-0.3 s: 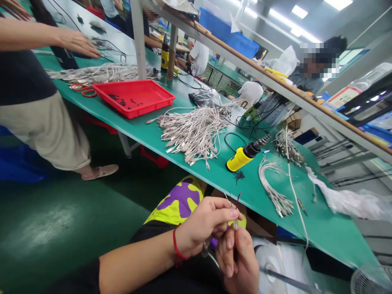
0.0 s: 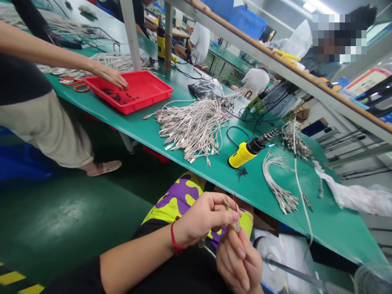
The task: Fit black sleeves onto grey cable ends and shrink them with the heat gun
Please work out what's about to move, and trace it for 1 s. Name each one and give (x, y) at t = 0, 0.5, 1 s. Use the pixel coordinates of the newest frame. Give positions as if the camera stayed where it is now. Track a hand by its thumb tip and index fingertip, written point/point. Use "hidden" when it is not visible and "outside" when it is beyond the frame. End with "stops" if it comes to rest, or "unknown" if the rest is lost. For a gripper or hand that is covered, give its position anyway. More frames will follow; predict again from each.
grey cable with stripped wire ends: (209, 250) (229, 221) (224, 218)
left hand: (243, 218)/(237, 217) (238, 213)/(227, 211) (232, 203)/(227, 212)
right hand: (238, 229)/(238, 258) (237, 229)/(234, 252) (227, 223)/(231, 244)

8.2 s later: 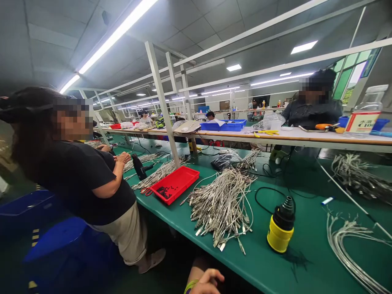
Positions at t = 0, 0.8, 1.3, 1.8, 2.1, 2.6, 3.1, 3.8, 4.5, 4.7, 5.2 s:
grey cable with stripped wire ends: hidden (271, 265) (273, 259) (275, 260) (277, 261) (277, 263) (277, 268) (276, 267) (276, 268) stops

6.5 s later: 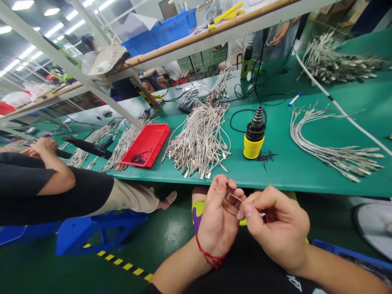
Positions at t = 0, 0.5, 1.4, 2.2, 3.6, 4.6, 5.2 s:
grey cable with stripped wire ends: (246, 204) (244, 202) (243, 200) (241, 197) (241, 193) (245, 193) (241, 186)
thin black heat-shrink sleeve: (228, 192) (231, 189) (230, 188) (230, 188) (234, 189) (259, 184) hidden
left hand: (222, 179)/(223, 181) (223, 179)/(224, 184) (223, 179)/(223, 183) (224, 179)/(224, 185) (228, 181)/(226, 184) (237, 187)/(233, 189) (238, 184)/(235, 187)
right hand: (244, 207)/(252, 217) (243, 204)/(257, 221) (241, 201)/(253, 216) (241, 198)/(251, 212) (242, 196)/(247, 204) (251, 187)/(239, 173) (243, 188)/(231, 173)

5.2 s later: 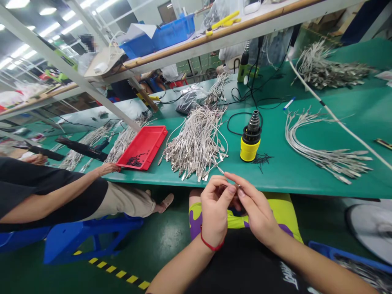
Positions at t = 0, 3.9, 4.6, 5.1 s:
grey cable with stripped wire ends: (237, 189) (277, 226) (250, 185) (247, 188)
thin black heat-shrink sleeve: hidden (288, 187) (239, 176) (237, 177)
right hand: (239, 191)/(227, 176) (305, 199)/(296, 190) (253, 181)/(255, 153) (247, 189)/(239, 169)

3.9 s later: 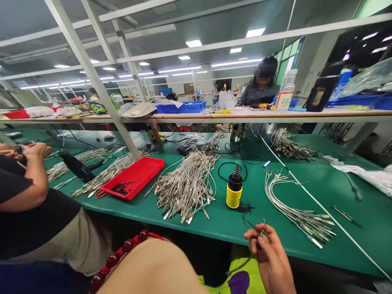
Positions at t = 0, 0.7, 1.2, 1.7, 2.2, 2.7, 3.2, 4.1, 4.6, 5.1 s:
grey cable with stripped wire ends: (244, 263) (224, 216) (222, 218) (222, 223) (223, 225) (225, 226) (225, 226) (224, 222) stops
thin black heat-shrink sleeve: (252, 225) (217, 209) (216, 210) (215, 215) (214, 218) (216, 218) (216, 219) (216, 211) stops
right hand: (261, 235)/(259, 230) (225, 211)/(231, 194) (221, 218)/(219, 204) (222, 222)/(223, 211) (226, 227)/(225, 225) (227, 228)/(228, 228) (226, 228)/(228, 229) (226, 224)/(227, 220) (228, 223)/(230, 217) (232, 221)/(223, 208)

